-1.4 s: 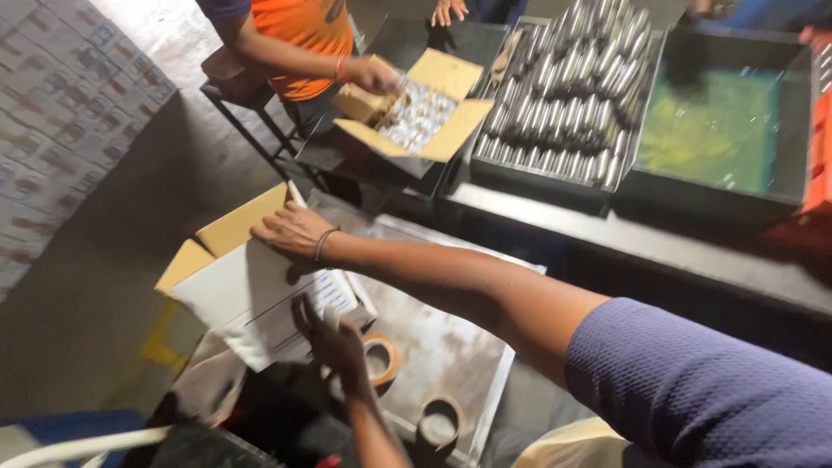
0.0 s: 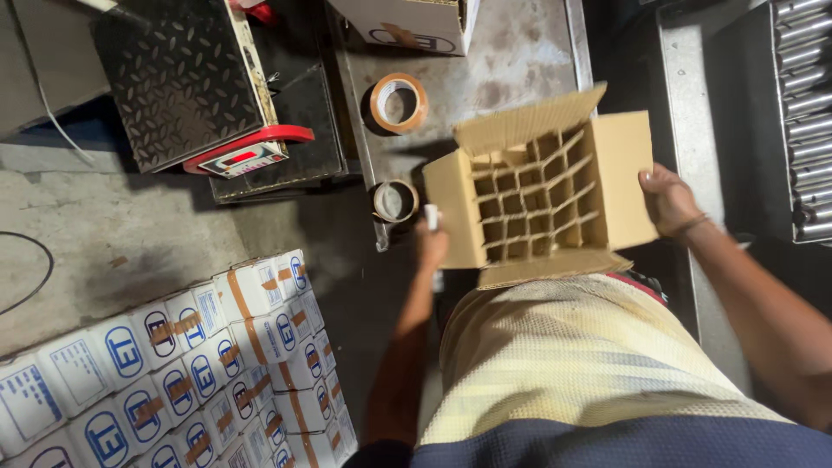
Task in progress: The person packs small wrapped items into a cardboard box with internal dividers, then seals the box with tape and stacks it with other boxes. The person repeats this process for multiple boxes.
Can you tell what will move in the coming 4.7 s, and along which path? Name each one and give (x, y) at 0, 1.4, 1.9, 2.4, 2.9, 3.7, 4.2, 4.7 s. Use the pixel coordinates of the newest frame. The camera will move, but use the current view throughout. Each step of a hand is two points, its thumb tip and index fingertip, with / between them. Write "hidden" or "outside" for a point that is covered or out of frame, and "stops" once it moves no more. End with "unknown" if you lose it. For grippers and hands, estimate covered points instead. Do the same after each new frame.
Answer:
empty cardboard box with dividers: (536, 195) (570, 276) (536, 277) (458, 220) outside outside stops
cardboard box of wrapped metal parts: (567, 81) (567, 81) (567, 81) (567, 81) (567, 81) (534, 121) (518, 156) (516, 157)
bunch of white plastic sleeves: (433, 229) (435, 157) (392, 197) (327, 198) (349, 81) (422, 181) (404, 218) (441, 228)
left hand: (451, 220)/(444, 231) (443, 158)/(465, 166) (422, 194)/(435, 188) (334, 172)/(355, 150) (342, 29)/(334, 35) (442, 154)/(434, 162) (425, 214)/(408, 208) (464, 224)/(439, 195)
right hand: (636, 163)/(620, 160) (529, 122)/(513, 114) (718, 206)/(681, 186) (568, 248)/(569, 139) (502, 11)/outside (581, 192)/(584, 180) (582, 212)/(607, 175) (571, 198)/(595, 158)

